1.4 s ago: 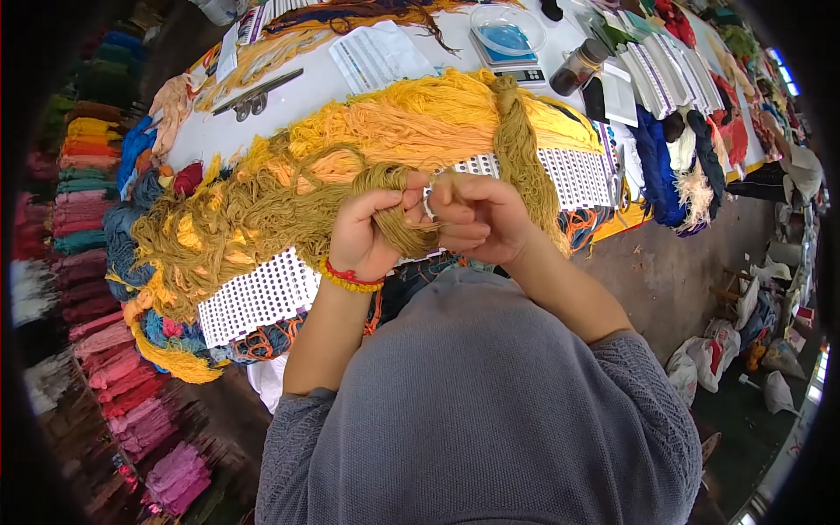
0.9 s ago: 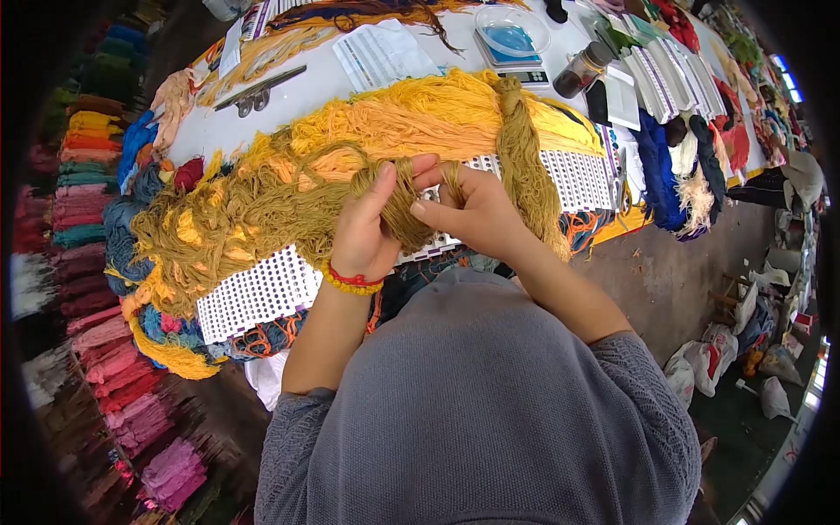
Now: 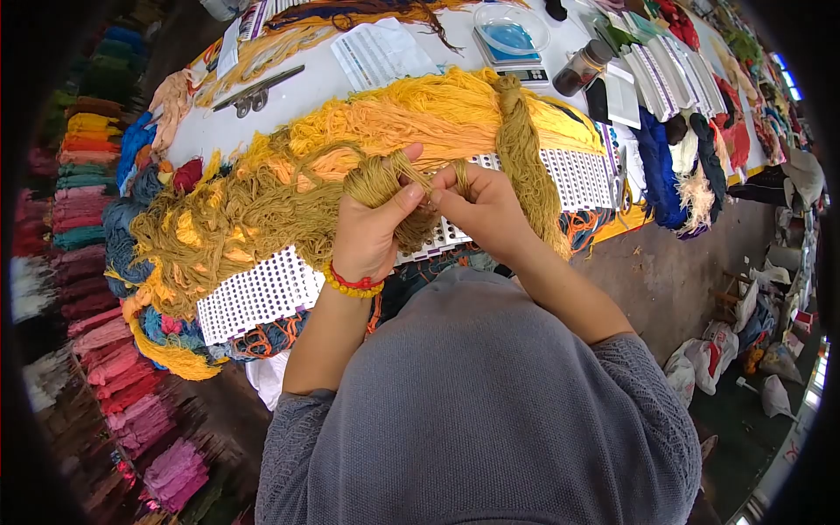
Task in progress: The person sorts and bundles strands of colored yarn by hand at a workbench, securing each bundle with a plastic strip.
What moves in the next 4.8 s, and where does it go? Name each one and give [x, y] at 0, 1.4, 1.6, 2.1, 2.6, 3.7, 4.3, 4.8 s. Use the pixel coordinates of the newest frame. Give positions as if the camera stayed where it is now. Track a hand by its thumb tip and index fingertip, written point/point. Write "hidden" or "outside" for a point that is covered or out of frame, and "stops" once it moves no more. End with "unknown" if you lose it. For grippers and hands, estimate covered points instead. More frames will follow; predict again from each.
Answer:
loose olive-green yarn bundle: [315, 210] [314, 210] [314, 211] [314, 214] [312, 213] [312, 198] [270, 191] [332, 189]
left hand: [420, 185]/[413, 151] [392, 177]/[411, 164] [385, 179]/[426, 185] [389, 174]/[426, 167] [407, 184]/[416, 174] [216, 224]/[216, 236] [309, 174]/[323, 168] [442, 173]/[447, 181]
right hand: [432, 195]/[433, 197] [440, 193]/[443, 193] [473, 178]/[447, 186] [424, 190]/[419, 189] [421, 197]/[417, 197] [603, 115]/[604, 119] [566, 123]/[561, 126] [457, 172]/[460, 169]

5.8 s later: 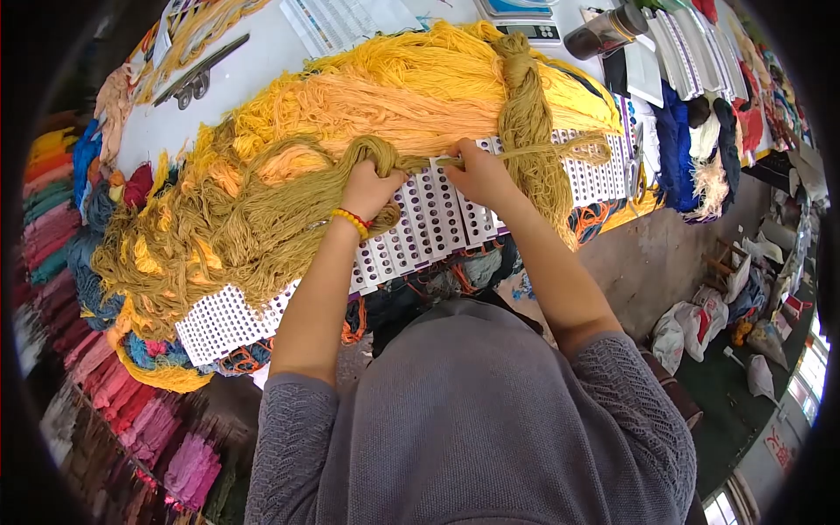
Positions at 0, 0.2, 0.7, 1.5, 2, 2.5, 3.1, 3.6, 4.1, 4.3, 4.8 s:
loose olive-green yarn bundle: [299, 203] [299, 204] [305, 198] [299, 194] [216, 274] [279, 356] [272, 352] [270, 358] [274, 360] [272, 365] [269, 374]
left hand: [401, 170]/[389, 176] [410, 171]/[398, 176] [420, 163]/[435, 167] [270, 205]/[264, 212] [309, 235]/[333, 213] [431, 269]/[507, 234] [428, 263]/[474, 220] [464, 315]/[458, 225] [443, 302]/[455, 242] [434, 305]/[451, 254] [390, 276]/[454, 246]
right hand: [448, 170]/[458, 157] [450, 172]/[457, 156] [455, 170]/[459, 162] [436, 181]/[442, 157] [418, 214]/[419, 194] [481, 287]/[469, 274] [477, 283]/[472, 274] [475, 286]/[474, 279] [479, 284]/[479, 278] [488, 281]/[487, 277] [510, 295]/[467, 285]

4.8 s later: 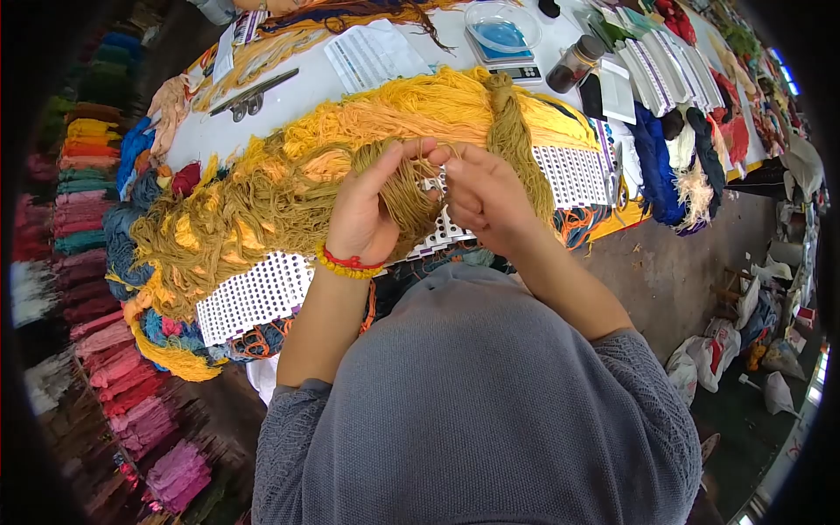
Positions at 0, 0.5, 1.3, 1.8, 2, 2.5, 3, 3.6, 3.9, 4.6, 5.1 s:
left hand: [391, 148]/[427, 146] [397, 148]/[426, 145] [366, 146]/[421, 153] [407, 165]/[422, 150] [403, 164]/[417, 150] [413, 171]/[410, 144] [400, 171]/[406, 147] [367, 150]/[421, 153] [380, 147]/[423, 149] [400, 155]/[411, 150] [398, 156]/[412, 153]
right hand: [456, 159]/[433, 159] [427, 180]/[423, 179] [490, 152]/[460, 160] [423, 182]/[417, 178] [426, 182]/[420, 178] [426, 179]/[428, 186] [429, 175]/[430, 178] [435, 161]/[421, 163] [415, 177]/[409, 174] [417, 173]/[416, 175] [429, 169]/[426, 173]

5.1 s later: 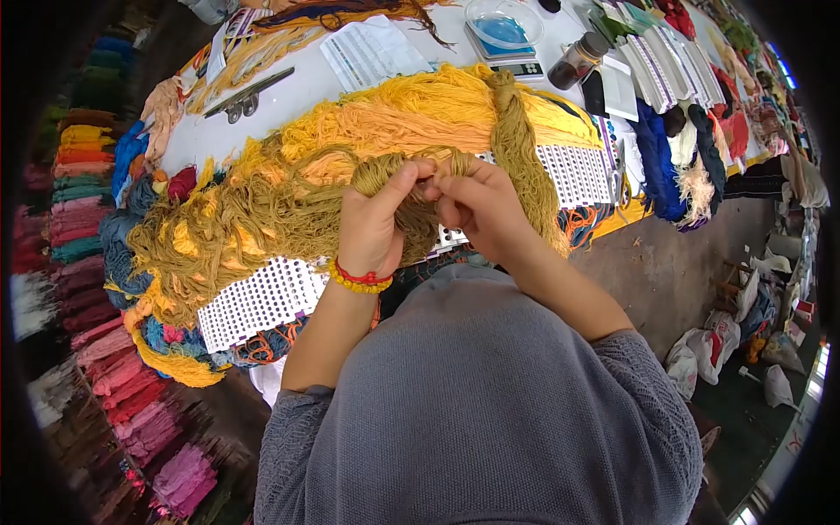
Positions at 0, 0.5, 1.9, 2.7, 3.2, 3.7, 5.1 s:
loose olive-green yarn bundle: [312, 213] [314, 212] [313, 218] [327, 193] [279, 191] [342, 187] [344, 185]
left hand: [409, 168]/[423, 163] [389, 157]/[434, 157] [386, 173]/[401, 184] [178, 238]/[182, 236] [320, 174]/[329, 178] [456, 171]/[462, 174] [439, 157]/[447, 163]
right hand: [441, 180]/[437, 184] [430, 185]/[422, 182] [460, 189]/[457, 198] [657, 138]/[657, 142] [580, 129]/[576, 127] [467, 168]/[469, 163] [470, 171]/[474, 163]

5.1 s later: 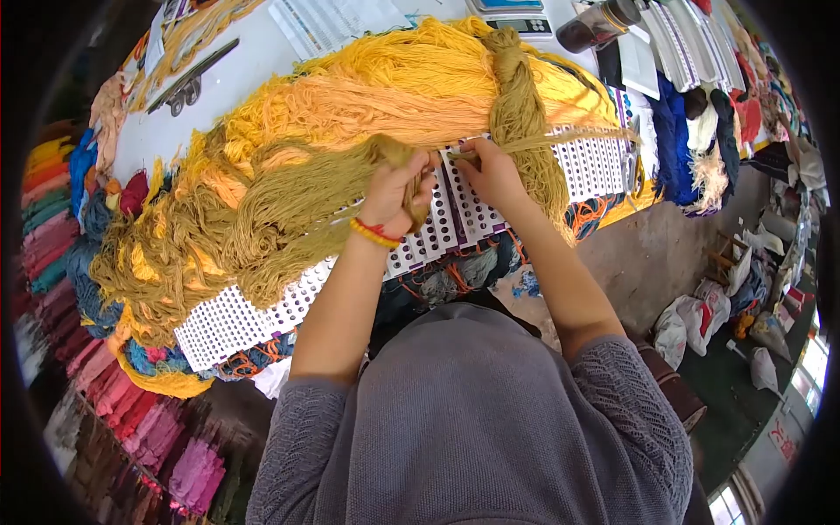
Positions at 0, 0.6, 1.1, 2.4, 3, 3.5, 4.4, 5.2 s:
loose olive-green yarn bundle: [299, 199] [302, 193] [243, 222] [201, 260] [216, 230] [222, 226] [515, 433] outside
left hand: [422, 155]/[434, 161] [380, 168]/[386, 173] [88, 281]/[89, 274] [261, 241]/[253, 236] [134, 248]/[147, 240] [98, 266]/[106, 257] [715, 326]/[728, 237] unknown
right hand: [463, 163]/[468, 152] [445, 174]/[454, 150] [440, 178]/[447, 156] [401, 249]/[397, 237] [409, 239]/[408, 230] [456, 232]/[452, 223] [641, 323]/[646, 275] unknown

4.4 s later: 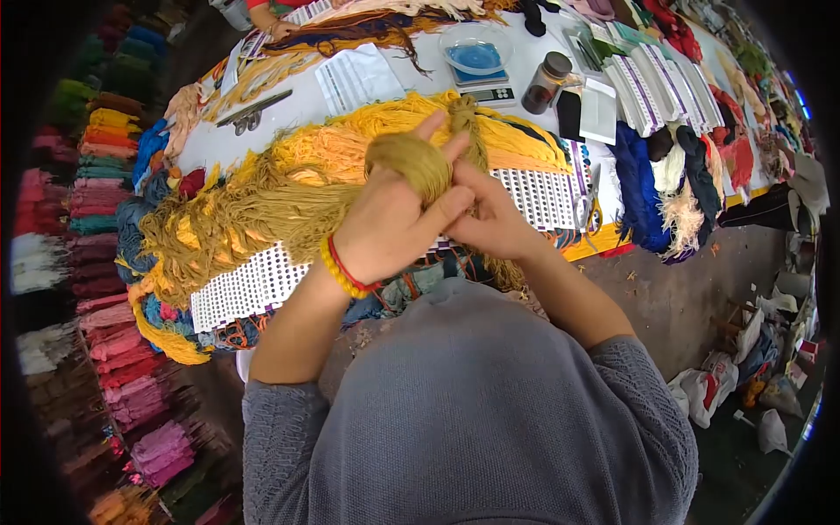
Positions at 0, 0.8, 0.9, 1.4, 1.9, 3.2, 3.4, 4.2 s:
loose olive-green yarn bundle: [308, 210] [162, 288] [206, 255] [212, 244] [218, 244] [233, 230] stops
left hand: [457, 191]/[457, 140] [68, 144]/[106, 87] [161, 147]/[207, 125] [273, 201]/[302, 180] [289, 207]/[293, 176] [310, 201]/[319, 174] [307, 200]/[325, 180] [283, 191]/[332, 187]
right hand: [431, 218]/[426, 186] [122, 250]/[145, 217] [204, 243]/[219, 201] [312, 206]/[318, 207] [315, 222]/[315, 220] [334, 219]/[333, 222] [327, 220]/[327, 235] [323, 216]/[322, 217]

